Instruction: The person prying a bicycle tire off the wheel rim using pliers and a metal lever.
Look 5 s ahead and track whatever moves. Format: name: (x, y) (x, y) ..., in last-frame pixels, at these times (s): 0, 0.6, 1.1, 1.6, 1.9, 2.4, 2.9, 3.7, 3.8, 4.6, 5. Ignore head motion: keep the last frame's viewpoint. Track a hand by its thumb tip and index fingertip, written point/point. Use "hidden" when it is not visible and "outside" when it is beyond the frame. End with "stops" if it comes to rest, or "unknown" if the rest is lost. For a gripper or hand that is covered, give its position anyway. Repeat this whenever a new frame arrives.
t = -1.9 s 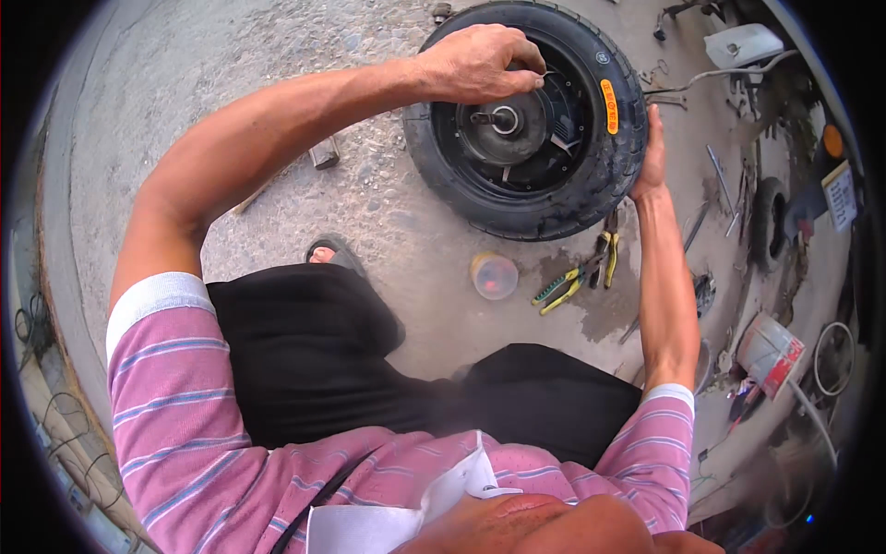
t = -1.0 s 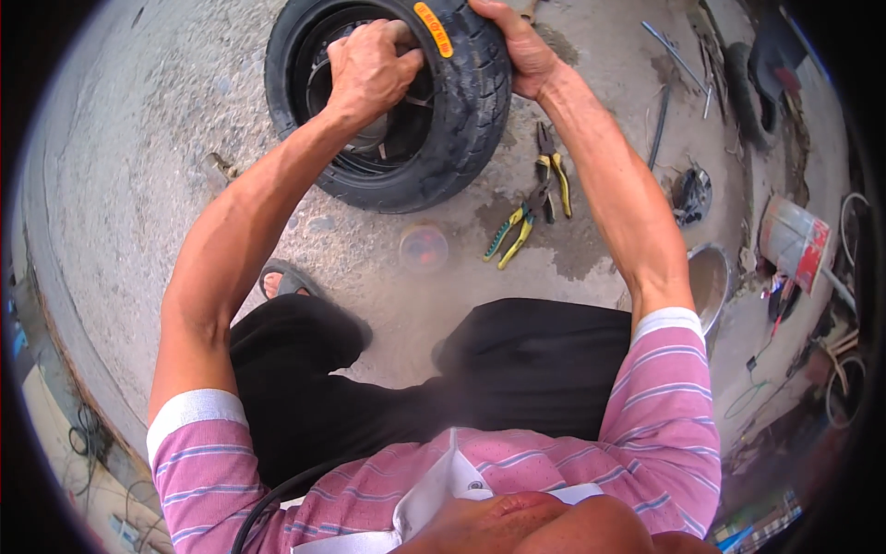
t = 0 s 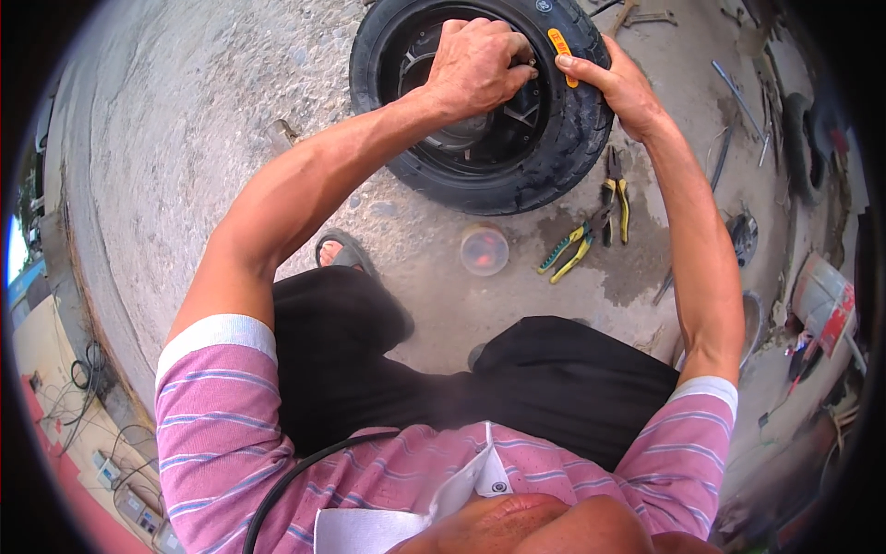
yellow and black pliers: (615, 190) (615, 190) (615, 190) (614, 189) (614, 184) outside outside outside outside outside (620, 49)
left hand: (528, 69)/(523, 55) (449, 31)/(446, 18) (448, 8)/outside outside outside outside outside outside outside outside (354, 14)/outside
right hand: (562, 62)/(568, 38) (624, 38)/(614, 38) (613, 211)/(635, 199) (612, 222)/(624, 216) (631, 204)/(640, 207) (594, 33)/(605, 28) (568, 39)/(588, 30) (564, 52)/(579, 29) (558, 46)/(574, 24) (583, 10)/(603, 7) (648, 128)/(625, 98)

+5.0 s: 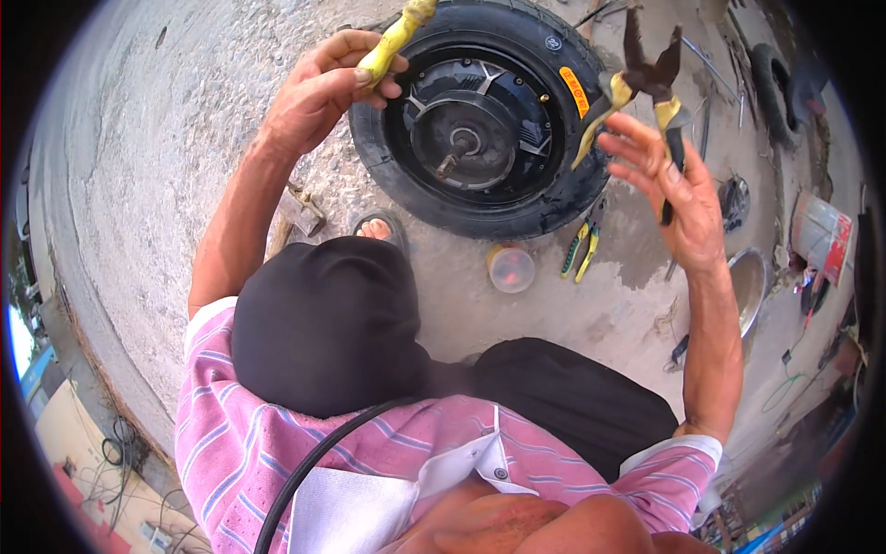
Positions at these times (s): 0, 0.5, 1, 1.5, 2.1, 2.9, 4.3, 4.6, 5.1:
yellow and black pliers: (645, 105) (562, 179) (545, 180) (558, 192) (572, 160) (566, 154) (616, 165) (618, 165) (613, 158)
yellow-handled screwdriver: (401, 33) (424, 66) (422, 73) (424, 75) (434, 73) (476, 52) (619, 82) stops
left hand: (364, 69)/(392, 43) (359, 76)/(386, 58) (362, 82)/(384, 65) (362, 83)/(384, 67) (375, 76)/(396, 58) (429, 19)/(445, 17) (639, 54)/(625, 45) (647, 53)/(633, 45) (669, 63)/(642, 51)
right hand: (663, 163)/(637, 131) (594, 242)/(570, 209) (574, 237)/(542, 203) (563, 256)/(557, 210) (580, 225)/(588, 173) (571, 210)/(583, 155) (616, 195)/(629, 166) (617, 190)/(628, 165) (618, 188)/(624, 165)

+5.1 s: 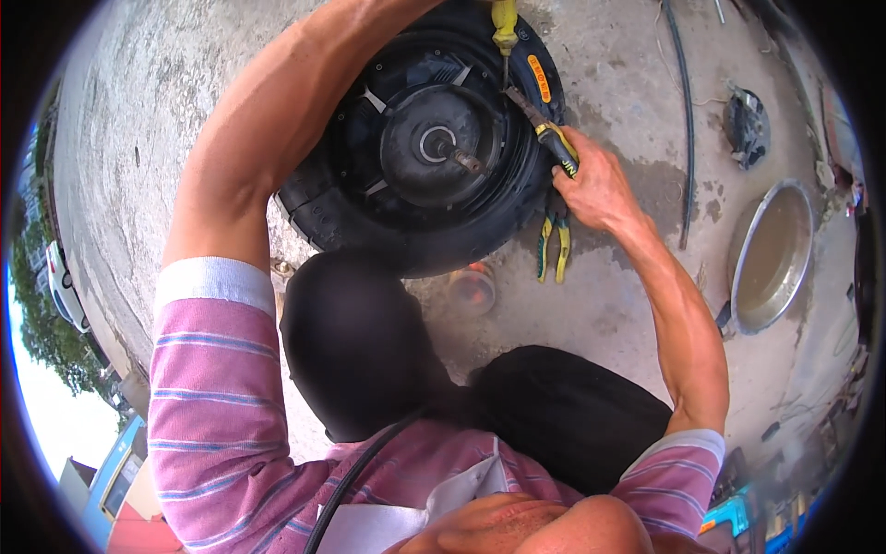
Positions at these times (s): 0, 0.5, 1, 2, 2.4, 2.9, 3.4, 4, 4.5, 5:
yellow-handled screwdriver: (505, 33) (522, 37) (517, 30) (524, 30) (505, 31) (532, 36) (534, 21) (433, 32) stops
left hand: outside outside outside outside outside (568, 5)/outside outside outside outside outside
right hand: (562, 168)/(566, 132) (567, 169)/(563, 135) (565, 166)/(565, 131) (570, 165)/(570, 129) (558, 166)/(555, 130) (563, 164)/(559, 130) (565, 168)/(562, 131) (533, 173)/(555, 143) (524, 166)/(550, 140) (535, 164)/(564, 142)

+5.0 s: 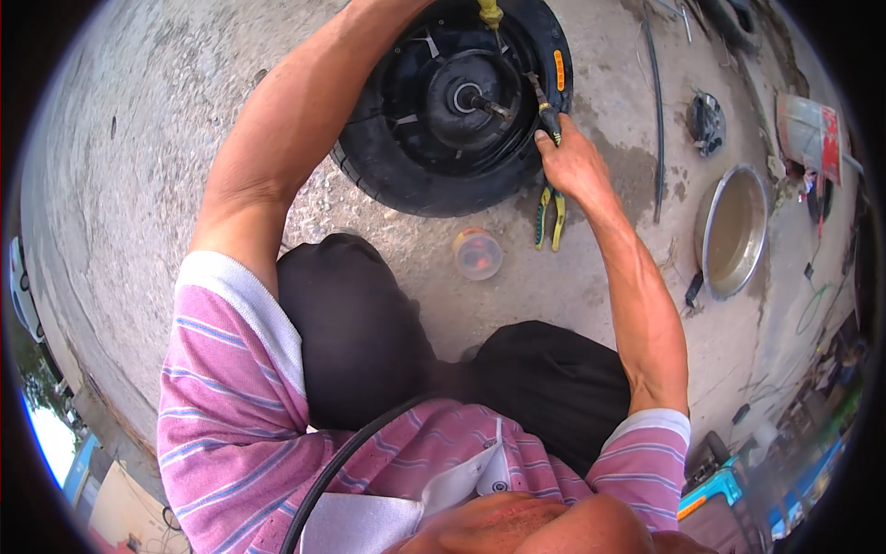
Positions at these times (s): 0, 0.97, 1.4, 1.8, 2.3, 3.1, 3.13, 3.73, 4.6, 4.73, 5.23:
right hand: (545, 132)/(564, 119) (537, 134)/(556, 130) (537, 134)/(549, 129) (537, 133)/(545, 131) (539, 131)/(544, 130) (537, 134)/(543, 130) (536, 135)/(543, 131) (543, 137)/(553, 126) (541, 141)/(543, 130) stops

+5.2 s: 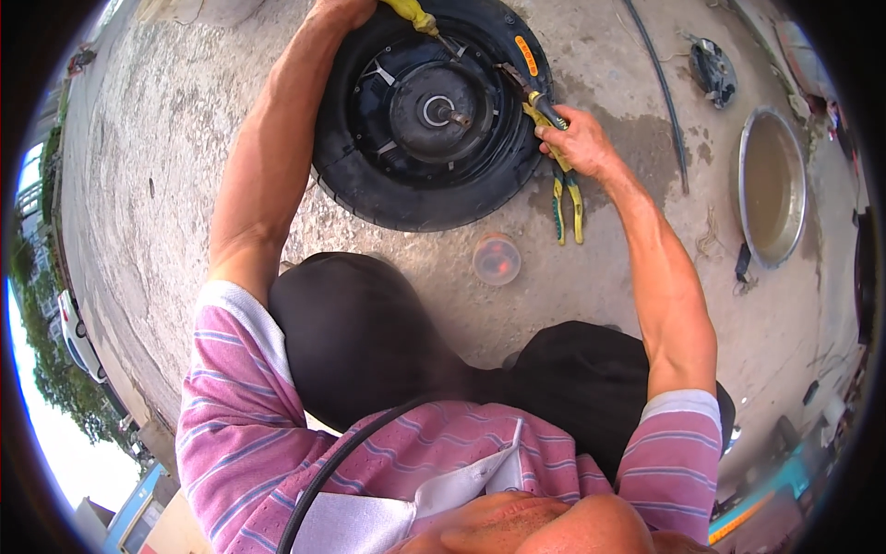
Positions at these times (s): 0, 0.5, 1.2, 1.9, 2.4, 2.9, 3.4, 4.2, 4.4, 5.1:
black scooter wheel with tire and hub motor: (431, 108) (431, 108) (431, 108) (431, 108) (416, 111) (398, 125) (399, 127) (379, 88) (393, 95) (347, 106)
yellow and black pliers: (534, 101) (535, 101) (522, 99) (586, 134) hidden hidden hidden (546, 115) stops
yellow-handled screwdriver: (421, 19) (424, 20) (423, 22) (348, 39) (263, 178) hidden hidden (338, 176) stops
left hand: outside outside outside outside (250, 101)/(267, 115) (265, 118)/(306, 118) (272, 89)/(314, 85) (425, 81)/(405, 39) (401, 71)/(385, 38) (267, 33)/(305, 25)
right hand: (537, 129)/(539, 123) (540, 130)/(541, 124) (522, 128)/(540, 121) (592, 146)/(595, 140) (526, 59)/(521, 69) (486, 70)/(483, 63) (479, 82)/(503, 75) (392, 155)/(423, 62) (482, 95)/(502, 29) (412, 74)/(385, 52)

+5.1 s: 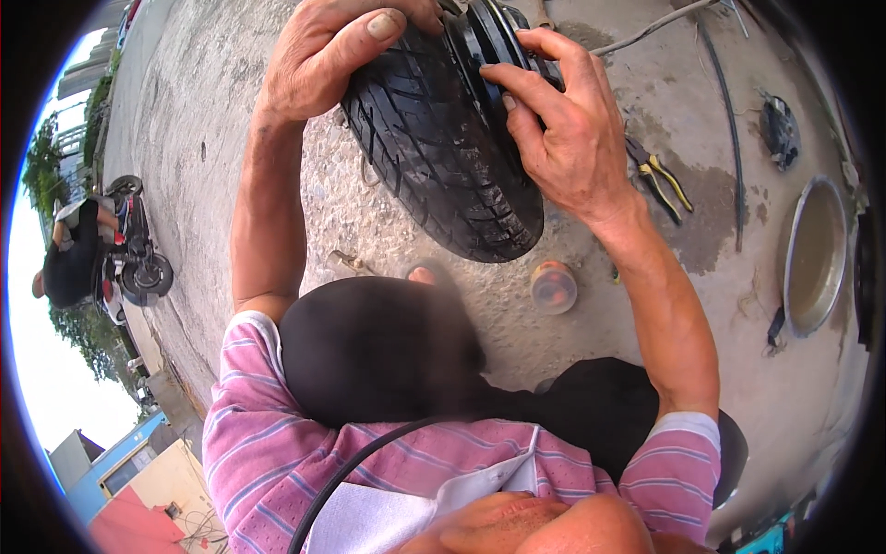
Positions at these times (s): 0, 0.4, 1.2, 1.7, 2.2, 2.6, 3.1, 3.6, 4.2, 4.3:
black scooter wheel with tire and hub motor: (450, 118) (423, 119) (427, 124) (423, 122) (426, 109) (426, 109) (423, 118) (425, 131) (439, 164) (456, 163)
left hand: (392, 23)/(421, 21) outside outside outside outside (320, 3)/(363, 1) (357, 2)/outside outside outside outside
right hand: (521, 99)/(500, 69) (487, 50)/(468, 21) (434, 6)/(425, 0) outside outside outside (499, 9)/(495, 2) (534, 29)/(550, 15) (598, 46)/(591, 51) (625, 60)/(617, 55)

